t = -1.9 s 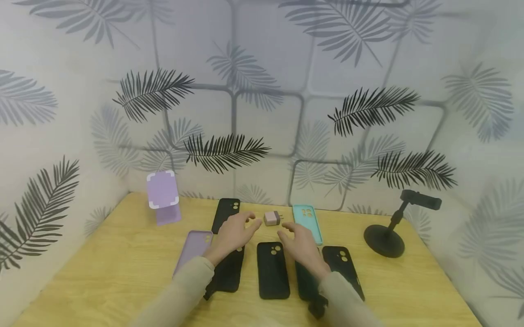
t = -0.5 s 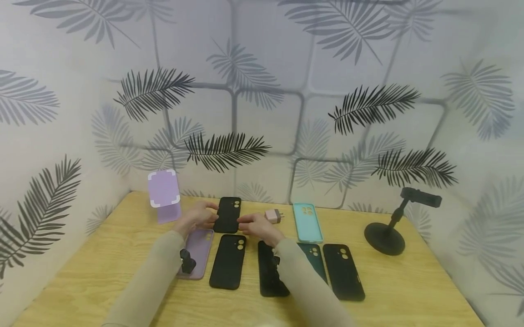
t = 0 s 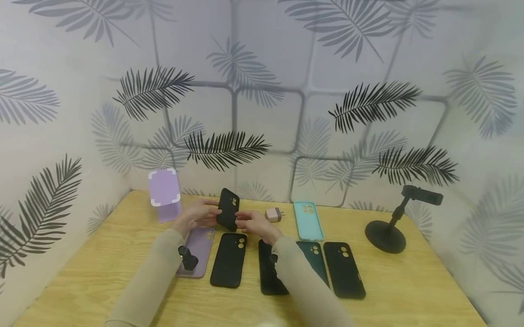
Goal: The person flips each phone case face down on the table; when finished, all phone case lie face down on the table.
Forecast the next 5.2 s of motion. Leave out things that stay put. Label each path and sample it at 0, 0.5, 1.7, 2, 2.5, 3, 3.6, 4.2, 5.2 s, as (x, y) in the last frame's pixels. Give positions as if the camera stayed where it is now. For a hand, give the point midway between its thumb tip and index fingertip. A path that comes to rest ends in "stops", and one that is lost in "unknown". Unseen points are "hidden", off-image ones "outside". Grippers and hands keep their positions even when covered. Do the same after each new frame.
left hand: (226, 204) (233, 203) (228, 208) (227, 208) (225, 208) (219, 209) (205, 219) (193, 233) (197, 222)
right hand: (239, 212) (237, 205) (243, 213) (242, 214) (242, 214) (243, 212) (223, 232) (212, 244) (205, 237)

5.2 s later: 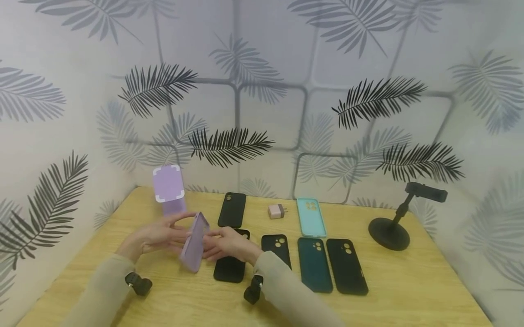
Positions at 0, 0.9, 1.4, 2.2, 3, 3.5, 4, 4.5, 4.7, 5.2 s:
purple phone case: (195, 242) (200, 245) (199, 248) (197, 250) stops
left hand: (201, 219) (209, 225) (203, 231) (199, 229) (219, 228) (226, 235) (227, 231) (230, 225) (235, 225) (240, 229)
right hand: (208, 233) (209, 230) (216, 233) (217, 238) (237, 235) (247, 241) (247, 241) (241, 238) (238, 234) (240, 232)

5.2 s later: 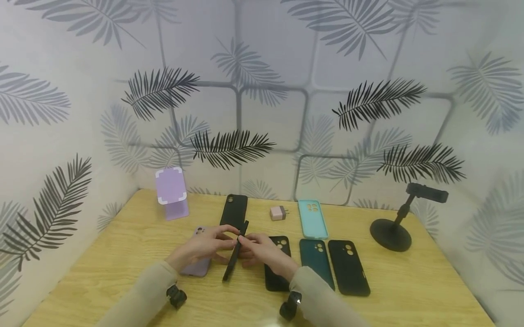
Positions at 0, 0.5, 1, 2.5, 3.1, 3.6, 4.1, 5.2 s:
black phone case: (278, 263) (278, 263) (278, 263) (278, 263) (278, 263) (278, 263) (273, 260) (272, 252)
left hand: (242, 230) (241, 235) (236, 236) (246, 227) (260, 232) (269, 240) (268, 233) (274, 228)
right hand: (241, 233) (250, 234) (253, 238) (263, 235) (284, 238) (291, 243) (288, 244) (274, 236)

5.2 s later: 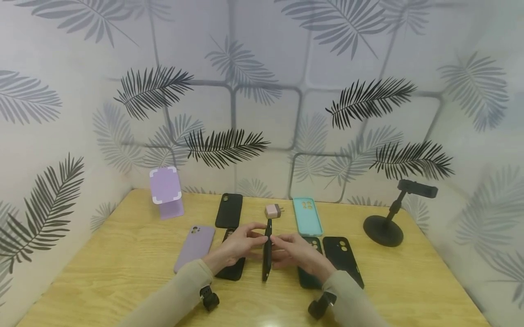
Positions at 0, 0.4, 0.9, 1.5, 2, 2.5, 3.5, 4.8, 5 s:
left hand: (269, 226) (270, 232) (268, 236) (266, 237) (265, 237) (274, 231) (295, 240) (295, 236) (291, 231)
right hand: (269, 233) (271, 233) (280, 238) (282, 242) (283, 242) (299, 238) (315, 245) (311, 244) (309, 242)

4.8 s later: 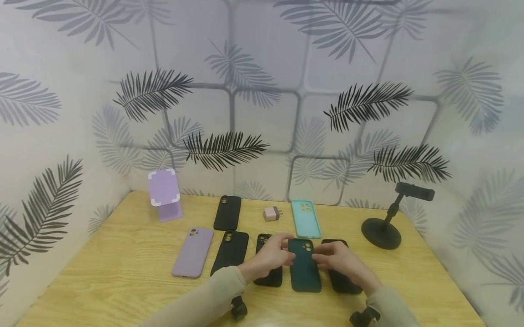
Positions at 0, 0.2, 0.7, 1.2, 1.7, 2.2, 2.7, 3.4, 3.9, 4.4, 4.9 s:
dark teal phone case: (305, 265) (302, 261) (297, 257) (301, 258) (305, 260) stops
left hand: (293, 239) (290, 234) (295, 237) (297, 242) (297, 245) (296, 245) (296, 241) (295, 222) (297, 218) (297, 215) (305, 212)
right hand: (310, 246) (307, 244) (295, 239) (300, 238) (310, 242) (313, 252) (312, 246) (314, 227) (316, 221) (316, 221) (311, 214)

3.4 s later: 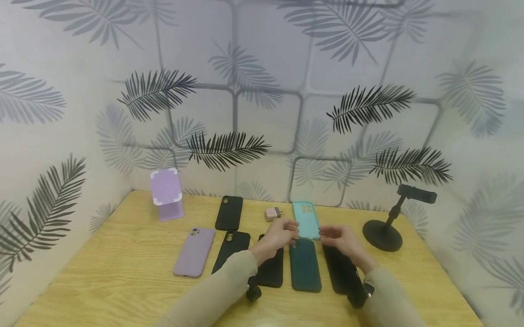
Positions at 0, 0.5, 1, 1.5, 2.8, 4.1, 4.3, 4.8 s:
left hand: (297, 223) (299, 219) (299, 216) (306, 213) (305, 218) (312, 223) (317, 233) (325, 244)
right hand: (316, 228) (317, 223) (317, 222) (312, 215) (325, 223) (335, 223) (338, 231) (342, 250)

